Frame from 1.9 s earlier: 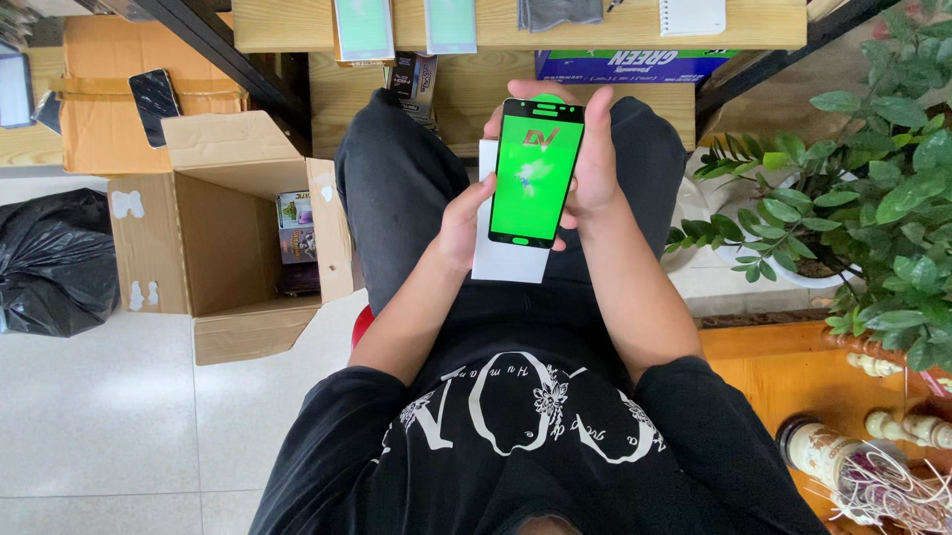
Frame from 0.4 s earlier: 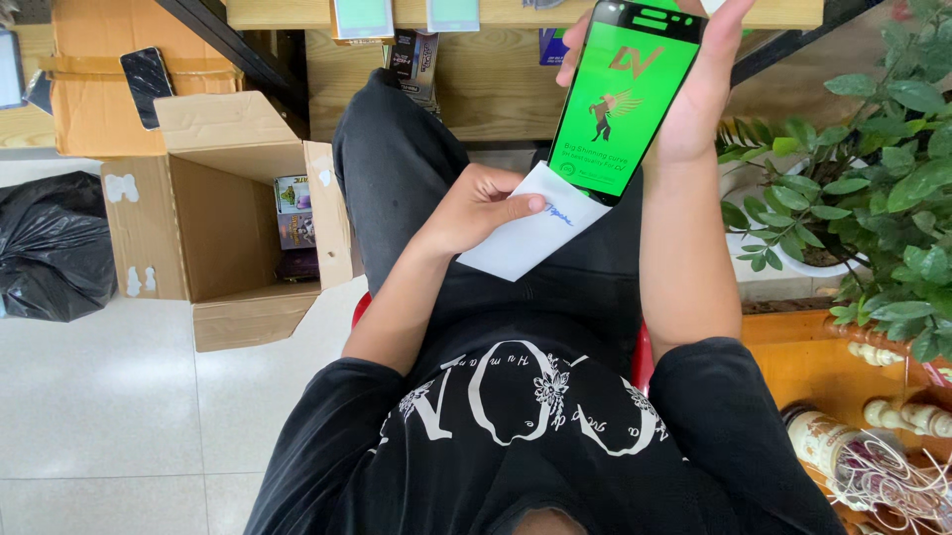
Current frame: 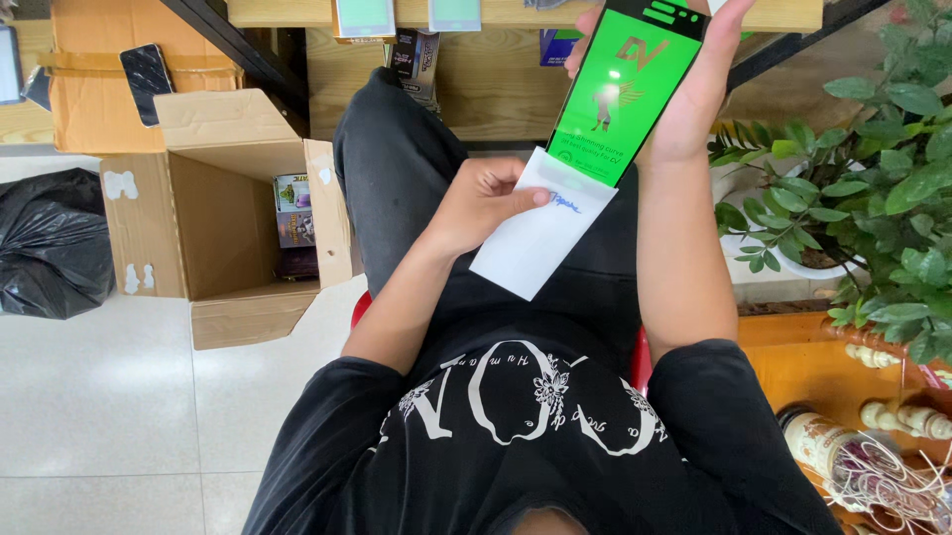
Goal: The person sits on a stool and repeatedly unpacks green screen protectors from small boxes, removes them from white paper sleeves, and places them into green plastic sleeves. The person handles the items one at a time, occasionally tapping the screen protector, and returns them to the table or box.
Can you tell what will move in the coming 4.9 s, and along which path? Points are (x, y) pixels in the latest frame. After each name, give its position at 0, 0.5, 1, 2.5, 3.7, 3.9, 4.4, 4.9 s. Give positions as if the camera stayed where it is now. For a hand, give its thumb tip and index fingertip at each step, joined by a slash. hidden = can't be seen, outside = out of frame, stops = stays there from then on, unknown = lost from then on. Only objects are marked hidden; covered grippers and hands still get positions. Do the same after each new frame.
green screen protector with black border: (625, 92) (627, 93) (623, 92) (512, 186) outside outside outside outside
white paper sleeve: (543, 223) (547, 219) (547, 214) (513, 175) outside outside outside outside
left hand: (545, 196)/(541, 198) (545, 197)/(528, 199) (545, 195)/(531, 198) (516, 137)/(507, 137) outside outside outside (455, 29)/(439, 48)
right hand: (738, 7)/(627, 2) (734, 10)/(608, 15) (734, 9)/(619, 6) (542, 124)/(534, 91) (485, 155)/(475, 150) (478, 162)/(471, 155) stops

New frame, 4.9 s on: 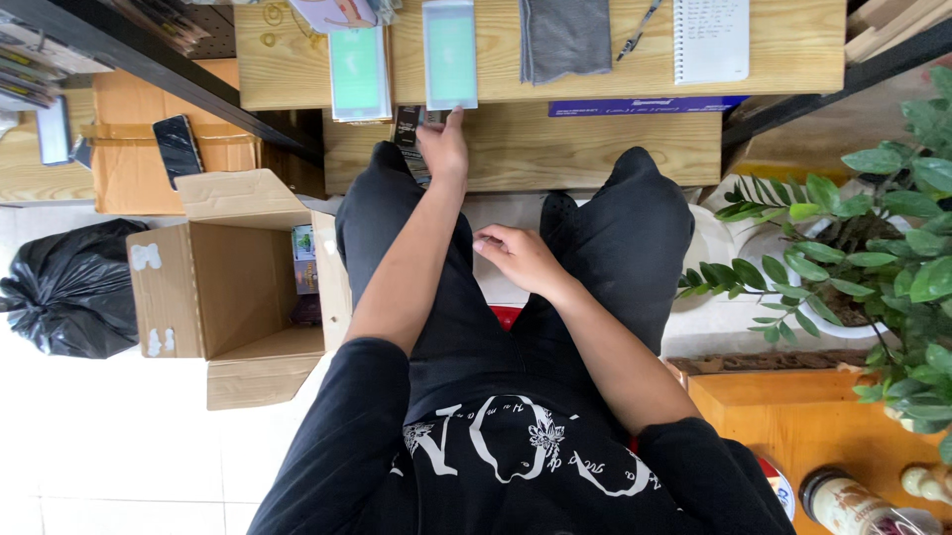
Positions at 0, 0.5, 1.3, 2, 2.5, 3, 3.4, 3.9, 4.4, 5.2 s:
green screen protector with black border: (451, 56) (464, 74) (445, 168) (394, 138) (489, 156) (556, 213) (546, 233) (543, 247) (546, 273) (591, 213)
white paper sleeve: (451, 53) (462, 71) (445, 166) (394, 138) (489, 151) (557, 209) (545, 234) (541, 264) (540, 285) (525, 324)
left hand: (455, 109)/(441, 124) (460, 115)/(461, 113) (436, 228)/(434, 224) (393, 188)/(382, 180) (496, 235)/(472, 209) (534, 278)/(537, 249) (539, 276)/(541, 261) (534, 283)/(541, 279) (525, 304)/(543, 285) (494, 291)/(580, 305)
right hand: (477, 245)/(471, 238) (491, 228)/(491, 217) (520, 206)/(514, 197) (427, 296)/(421, 244) (468, 269)/(465, 272) (608, 184)/(542, 123) (570, 219)/(516, 162) (549, 255)/(504, 234) (610, 261)/(520, 211) (695, 184)/(612, 124)

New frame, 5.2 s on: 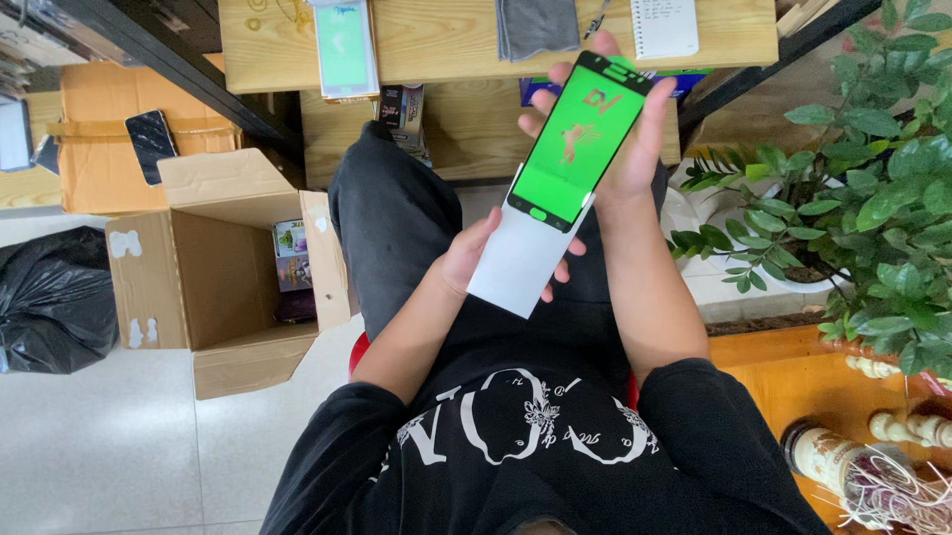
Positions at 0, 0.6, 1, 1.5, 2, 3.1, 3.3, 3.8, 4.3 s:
green screen protector with black border: (579, 143) (506, 199) (487, 194) (448, 186) (480, 199) (435, 178) (452, 180) (450, 178) (486, 203)
white paper sleeve: (524, 253) (487, 225) (455, 200) (441, 194) (445, 205) (402, 192) (412, 177) (410, 179) (449, 187)
left hand: (495, 212)/(574, 228) (466, 176)/(543, 186) (458, 177)/(501, 169) (404, 161)/(472, 150) (438, 173)/(499, 165) (385, 154)/(459, 139) (401, 156)/(474, 141) (398, 154)/(471, 139) (443, 177)/(495, 171)
right hand: (672, 86)/(596, 41) (582, 156)/(549, 102) (504, 236)/(482, 161) (501, 251)/(497, 236) (514, 204)/(519, 170) (484, 281)/(474, 219) (448, 313)/(427, 266) (463, 303)/(442, 251) (495, 246)/(455, 185)

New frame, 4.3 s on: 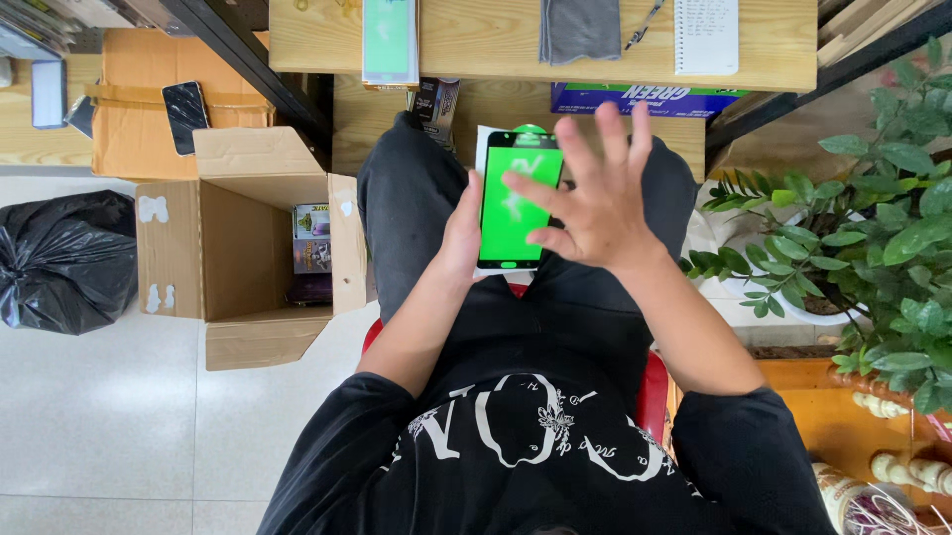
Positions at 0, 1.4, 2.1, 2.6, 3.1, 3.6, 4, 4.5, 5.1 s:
green screen protector with black border: (519, 201) (517, 197) (511, 192) (490, 179) (505, 190) (503, 188) (511, 199) (472, 168) (481, 184)
white paper sleeve: (485, 181) (476, 172) (470, 181) (451, 171) (467, 173) (466, 174) (482, 184) (439, 173) (442, 178)
left hand: (481, 171)/(531, 171) (473, 174)/(540, 160) (470, 162)/(524, 162) (444, 146)/(518, 147) (464, 161)/(528, 152) (463, 162)/(529, 153) (481, 169)/(535, 157) (426, 137)/(495, 131) (435, 152)/(503, 146)
right hand: (529, 242)/(497, 178) (592, 153)/(590, 121) (529, 229)/(525, 146) (514, 302)/(499, 247) (528, 252)/(527, 179) (542, 245)/(534, 178) (498, 250)/(485, 169) (472, 301)/(454, 245) (532, 272)/(528, 208)

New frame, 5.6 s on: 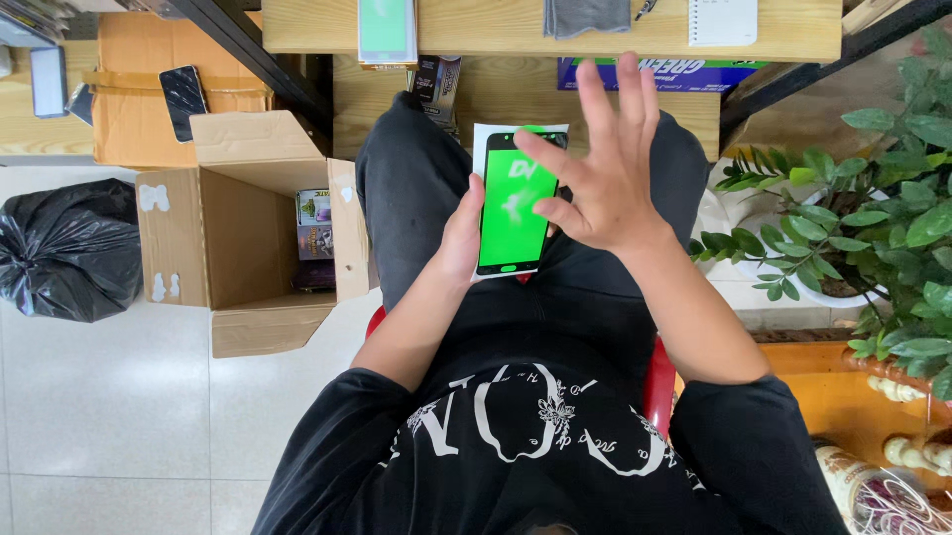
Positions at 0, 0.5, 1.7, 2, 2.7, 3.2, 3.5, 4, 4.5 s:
green screen protector with black border: (518, 204) (513, 202) (465, 163) (466, 160) (477, 164) (482, 167) (474, 165) (482, 168) (503, 178)
white paper sleeve: (480, 171) (473, 170) (433, 156) (430, 147) (445, 176) (455, 177) (442, 172) (454, 175) (483, 190)
left hand: (473, 176)/(537, 178) (468, 176)/(526, 167) (428, 116)/(487, 124) (424, 133)/(486, 111) (424, 135)/(490, 117) (438, 138)/(486, 115) (422, 134)/(478, 113) (437, 141)/(486, 118) (474, 156)/(483, 103)
right hand: (542, 211)/(515, 136) (536, 205)/(524, 120) (510, 304)/(498, 237) (523, 290)/(508, 232) (516, 282)/(506, 226) (506, 297)/(486, 240) (539, 276)/(524, 220) (524, 296)/(505, 238) (539, 301)/(503, 249)

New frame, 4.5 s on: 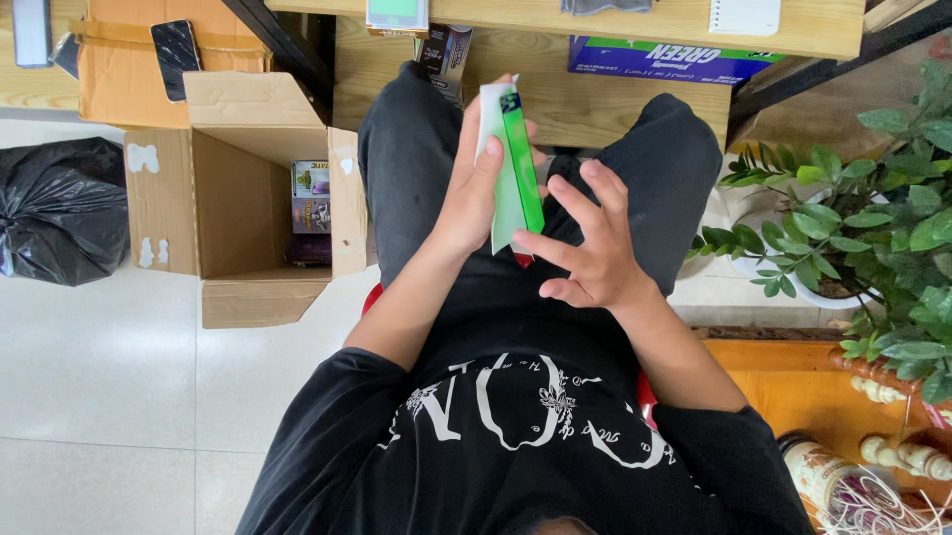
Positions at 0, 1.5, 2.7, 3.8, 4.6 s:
green screen protector with black border: (521, 163) (576, 201) (618, 171) (548, 211) (657, 138)
white paper sleeve: (500, 175) (557, 176) (563, 176) (489, 133) (533, 162)
left hand: (494, 139)/(504, 84) (583, 251)/(547, 122) (600, 226)/(547, 132) (537, 167)/(466, 94) (575, 213)/(519, 127)
right hand: (551, 293)/(516, 238) (593, 223)/(572, 134) (682, 150)/(610, 107) (588, 190)/(534, 151) (758, 114)/(652, 58)

